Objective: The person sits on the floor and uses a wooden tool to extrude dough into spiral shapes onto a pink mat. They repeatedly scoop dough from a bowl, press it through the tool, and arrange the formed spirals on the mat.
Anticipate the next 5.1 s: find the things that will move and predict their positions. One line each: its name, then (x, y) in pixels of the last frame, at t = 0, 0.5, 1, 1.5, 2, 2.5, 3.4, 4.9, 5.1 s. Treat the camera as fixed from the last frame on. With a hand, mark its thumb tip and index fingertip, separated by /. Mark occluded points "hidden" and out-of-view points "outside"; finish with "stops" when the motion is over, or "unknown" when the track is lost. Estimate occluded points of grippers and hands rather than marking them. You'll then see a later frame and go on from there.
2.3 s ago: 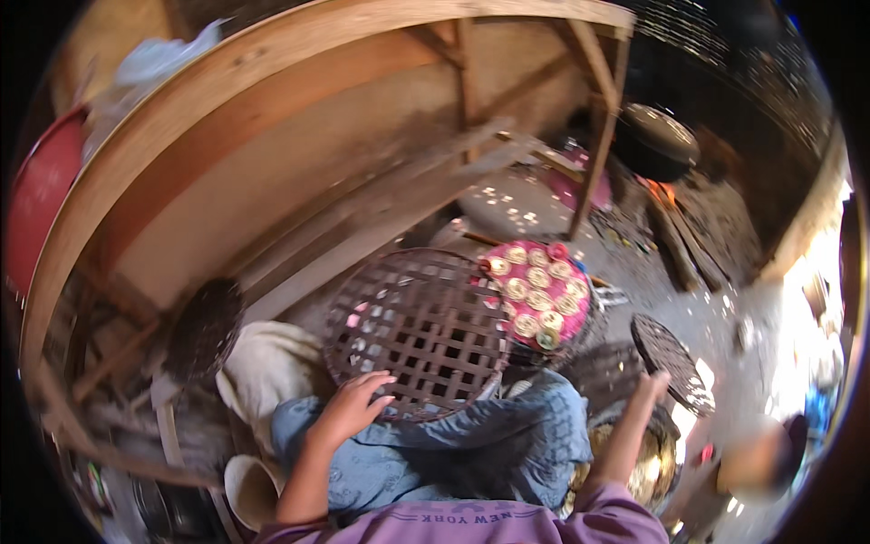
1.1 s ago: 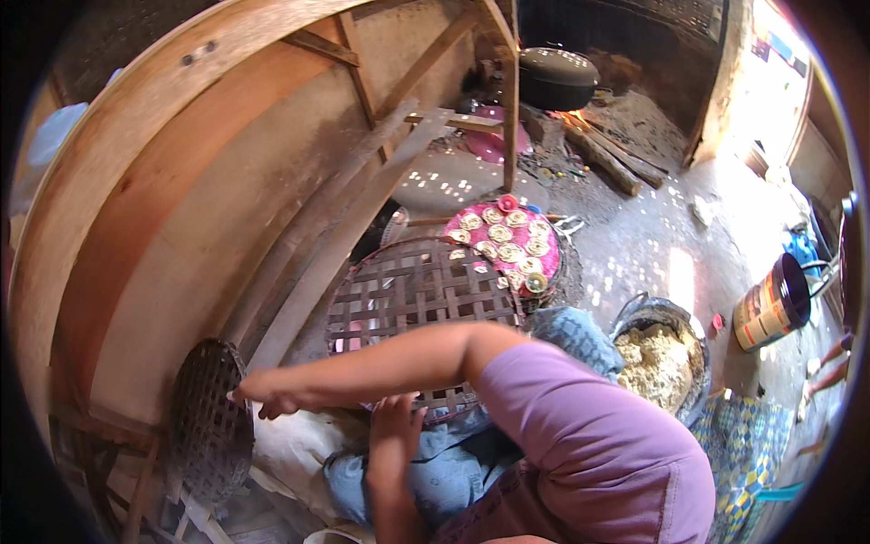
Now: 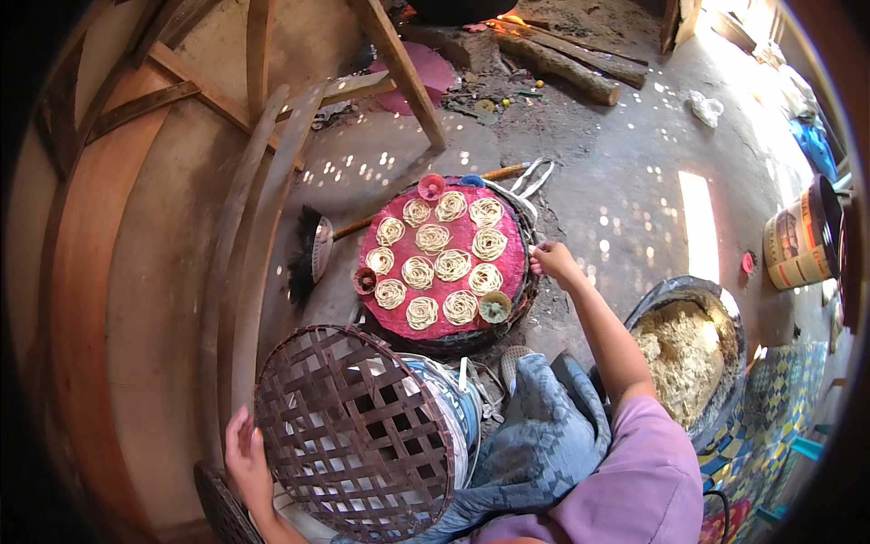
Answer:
small dark red cup: (364, 280) (364, 280) (364, 278) (417, 179) (431, 181) (480, 285) outside hidden hidden
small pink cup: (431, 186) (431, 186) (431, 186) (431, 188) (431, 190) (484, 288) outside hidden hidden
left hand: (257, 433)/(246, 413) (309, 314)/(300, 278) (280, 527)/(266, 515) (288, 521)/(278, 509) (288, 521)/(280, 511) (291, 523)/(281, 512) outside outside (208, 487)/(199, 472)
right hand: (532, 248)/(532, 254) (478, 234)/(482, 232) (372, 276)/(355, 254) (422, 185)/(413, 169) (434, 190)/(427, 168) (483, 292)/(475, 269) outside (530, 204)/(534, 205) (551, 170)/(548, 174)

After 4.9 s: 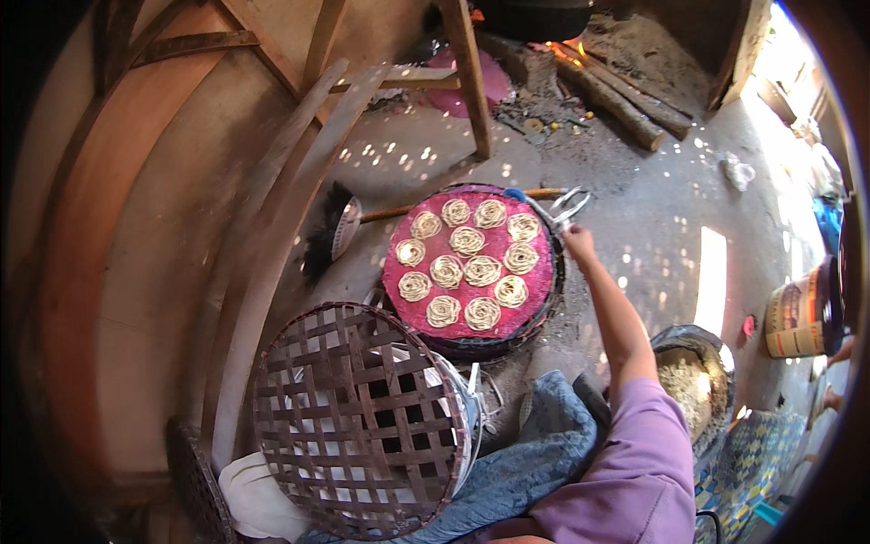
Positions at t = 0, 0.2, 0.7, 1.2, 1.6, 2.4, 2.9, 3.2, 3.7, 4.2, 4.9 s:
strapped tray stack with pink mat and dough spirals: (468, 264) (468, 264) (494, 259) (529, 256) (582, 246) (583, 255) stops
left hand: outside/(247, 543) (190, 447)/(182, 429) (390, 315)/(397, 292) (210, 404)/(206, 390) (207, 484)/(204, 477) (231, 505)/(228, 496) (300, 533)/(298, 526) (391, 513)/(380, 513) (461, 493)/(447, 490) (396, 491)/(387, 480) outside
right hand: (561, 228)/(563, 230) (591, 200)/(586, 204) (677, 143)/(660, 148) (721, 144)/(705, 147) (754, 150)/(740, 147) (476, 345)/(470, 324) (634, 236)/(655, 227) (625, 288)/(638, 263) (474, 496)/(459, 474) (430, 502)/(420, 497) (561, 461)/(556, 444)

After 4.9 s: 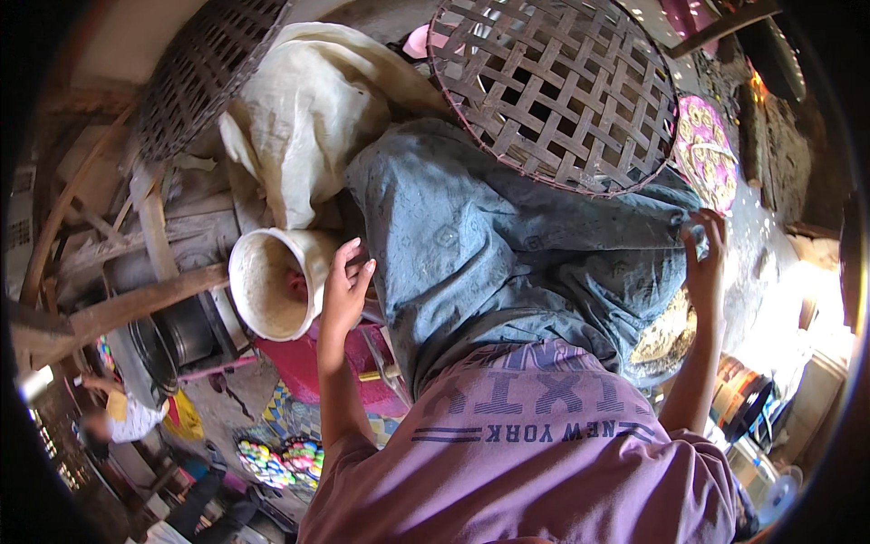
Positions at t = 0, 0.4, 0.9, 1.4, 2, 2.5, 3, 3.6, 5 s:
round brown bamboo lattice tray: (552, 90) (552, 90) (557, 77) (568, 86) (570, 93) stops
wooden dough press: hidden hidden hidden hidden (383, 374) (383, 374) (379, 367) (184, 530) (805, 200)
stack of red mesh mats: (313, 364) (313, 364) (313, 364) (313, 364) (313, 364) (313, 364) (313, 364) (313, 364) (296, 436)
left hand: (372, 256)/(357, 233) (348, 198)/(340, 201) (410, 87)/(437, 91) (463, 117)/(452, 111) (511, 193)/(472, 168) (346, 372)/(335, 377) (408, 342)/(367, 333) (239, 445)/(197, 402) (254, 454)/(247, 451)
right hand: (688, 227)/(693, 211) (681, 197)/(678, 190) (664, 132)/(640, 132) (676, 134)/(644, 135) (689, 138)/(673, 132) (755, 200)/(750, 187) (766, 142)/(753, 120) (418, 403)/(368, 310) (796, 235)/(783, 176)

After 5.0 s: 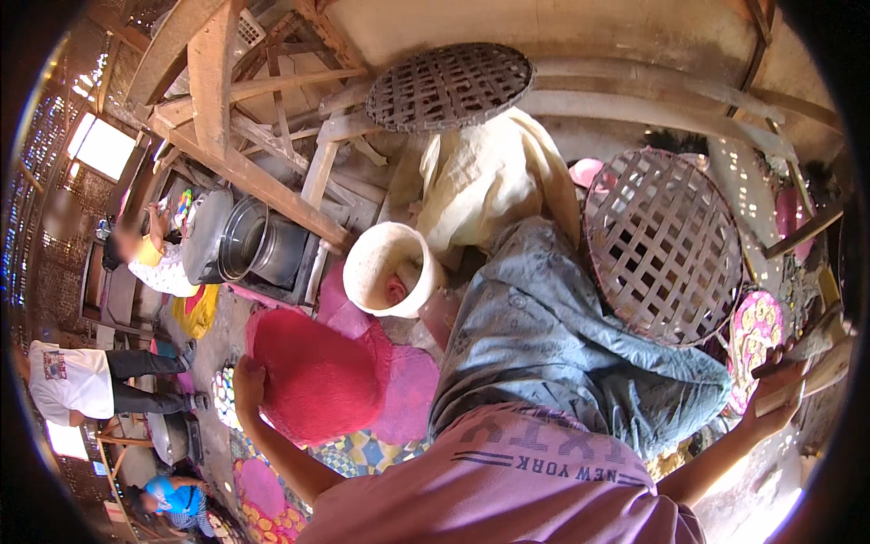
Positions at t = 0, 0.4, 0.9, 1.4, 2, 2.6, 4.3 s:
wooden dough press: (813, 359) hidden hidden hidden hidden hidden (799, 443)
stack of red mesh mats: (315, 377) (298, 256) (416, 274) (411, 269) (421, 265) stops
left hand: (262, 366)/(257, 360) (230, 261)/(225, 238) (341, 291)/(325, 279) (485, 295)/(480, 265) (378, 267)/(373, 258) (415, 274)/(410, 276) (437, 275)/(434, 273)
right hand: (799, 394)/(802, 345) (806, 408)/(810, 365) (808, 424)/(813, 383) (811, 419)/(814, 375) (811, 425)/(819, 381) (803, 434)/(811, 401) (784, 464)/(801, 414)

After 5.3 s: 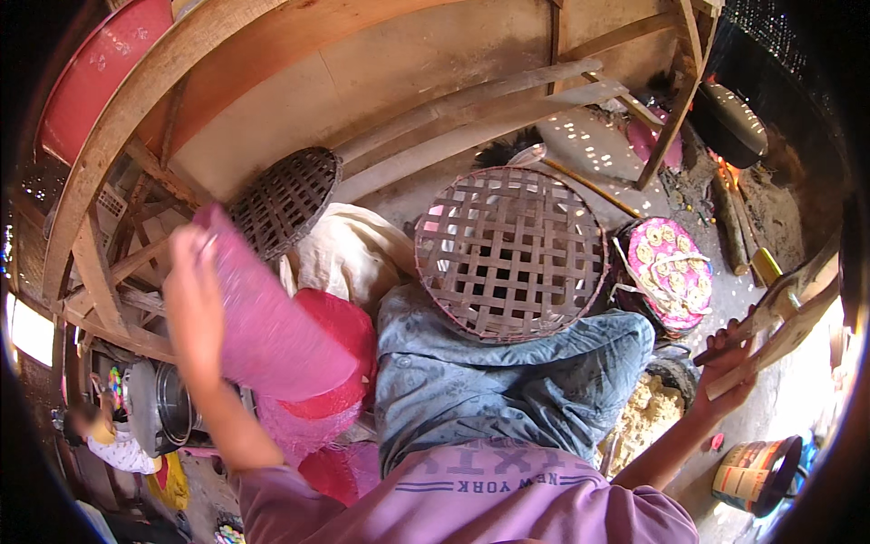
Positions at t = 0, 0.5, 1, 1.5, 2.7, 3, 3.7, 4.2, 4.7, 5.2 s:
wooden dough press: (780, 318) (802, 338) (793, 307) (669, 267) (457, 206) (454, 222) (479, 226) (441, 190) (458, 186) (465, 187)
round purple-pink mesh mat: (269, 316) (499, 241) (514, 248) stops
left hand: (211, 249)/(207, 243) (560, 285)/(566, 268) (578, 287)/(579, 276) (550, 159)/(581, 154) (351, 167)/(376, 158) (357, 174)/(378, 170) (369, 186)/(381, 185) (333, 152)/(362, 146) (359, 155)/(381, 151) (372, 158)/(390, 157)
right hand: (756, 367)/(748, 307) (760, 401)/(763, 344) (757, 368)/(751, 314) (671, 375)/(631, 328) (490, 202)/(500, 254) (494, 219)/(508, 274) (502, 236)/(475, 256) (498, 167)/(480, 224) (486, 175)/(500, 219) (496, 174)/(517, 219)

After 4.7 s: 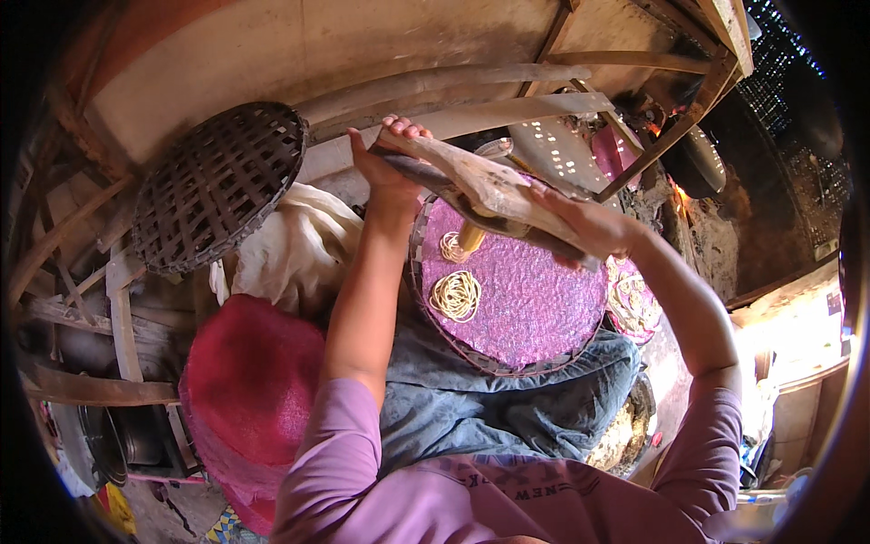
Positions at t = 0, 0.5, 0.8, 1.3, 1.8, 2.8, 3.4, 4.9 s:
wooden dough press: (487, 193) (491, 194) (490, 201) (468, 181) (485, 168) (493, 174) (482, 152) (537, 139)
left hand: (342, 123)/(381, 123) (357, 129)/(388, 133) (358, 133)/(380, 140) (326, 117)/(349, 125) (354, 104)/(397, 105) (373, 110)/(396, 118) (347, 79)/(371, 93) (466, 85)/(490, 101)
right hand: (532, 191)/(530, 242) (544, 191)/(546, 244) (543, 177)/(494, 214) (488, 211)/(468, 228) (525, 161)/(528, 209) (552, 147)/(513, 188) (502, 170)/(483, 183) (583, 150)/(591, 196)

